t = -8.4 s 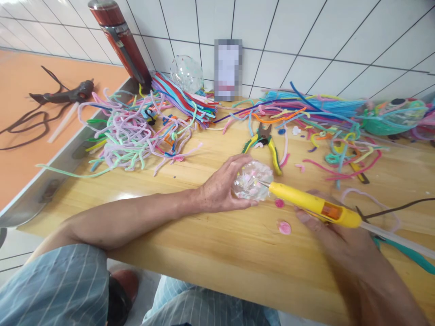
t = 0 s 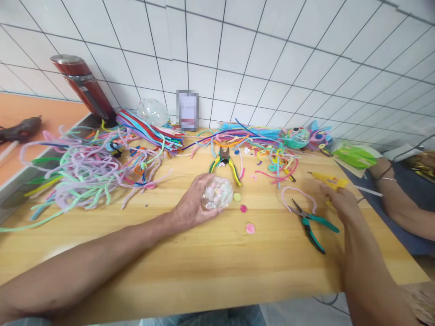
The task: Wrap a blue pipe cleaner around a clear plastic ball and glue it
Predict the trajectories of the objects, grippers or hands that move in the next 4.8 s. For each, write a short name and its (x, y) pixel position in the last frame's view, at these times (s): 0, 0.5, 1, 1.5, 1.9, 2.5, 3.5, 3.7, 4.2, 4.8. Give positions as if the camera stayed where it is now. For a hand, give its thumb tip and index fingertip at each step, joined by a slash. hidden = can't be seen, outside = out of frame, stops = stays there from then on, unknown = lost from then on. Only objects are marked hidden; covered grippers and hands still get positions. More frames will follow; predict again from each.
left hand: (220, 210)/(215, 177) (221, 211)/(214, 177) (227, 215)/(219, 177) (228, 217)/(218, 174) (205, 197)/(205, 167) (220, 135)/(225, 136) (224, 133)/(227, 134) (223, 129)/(226, 130) (227, 130)/(227, 132) (183, 79)/(183, 83)
right hand: (319, 183)/(327, 193) (324, 202)/(339, 209) (286, 184)/(290, 188) (245, 154)/(247, 158) (257, 142)/(256, 143) (244, 143)/(241, 142) (242, 133)/(240, 128) (242, 133)/(240, 128) (240, 134)/(239, 129) (239, 133)/(240, 125)

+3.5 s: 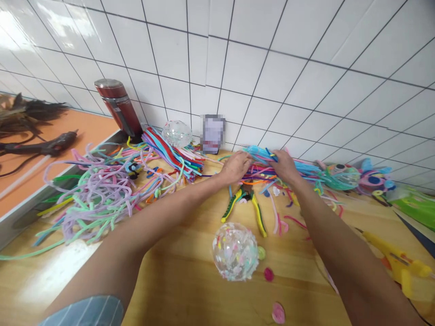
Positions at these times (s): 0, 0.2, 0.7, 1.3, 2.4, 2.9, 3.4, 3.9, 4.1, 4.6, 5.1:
clear plastic ball with pastel bits: (235, 252) (235, 252) (235, 252) (235, 252) hidden (238, 251) (240, 241) stops
light blue pipe cleaner: hidden hidden hidden (237, 128) outside (381, 254) (299, 228) (295, 229) (284, 232) (294, 225) (298, 217)
left hand: (249, 162)/(252, 162) (248, 156)/(251, 157) (253, 158)/(252, 161) (214, 107)/(214, 111) unknown
right hand: (268, 161)/(266, 155) (268, 161)/(267, 155) (266, 162)/(265, 156) (266, 162)/(268, 153) (299, 322)/(295, 313) (277, 262)/(277, 257) (255, 247)/(256, 244) (249, 251)/(252, 248) (246, 252)/(249, 246) (245, 254)/(250, 247) (243, 256)/(249, 249)

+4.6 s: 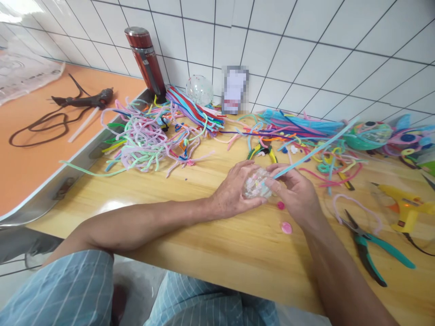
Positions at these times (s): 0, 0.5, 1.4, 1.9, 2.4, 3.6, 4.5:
light blue pipe cleaner: (313, 153) (318, 144) (303, 138) (304, 139) (293, 150) (291, 150) (288, 152)
right hand: (265, 179)/(269, 178) (263, 180)/(268, 178) (264, 183)/(268, 170) (261, 185)/(270, 170) stops

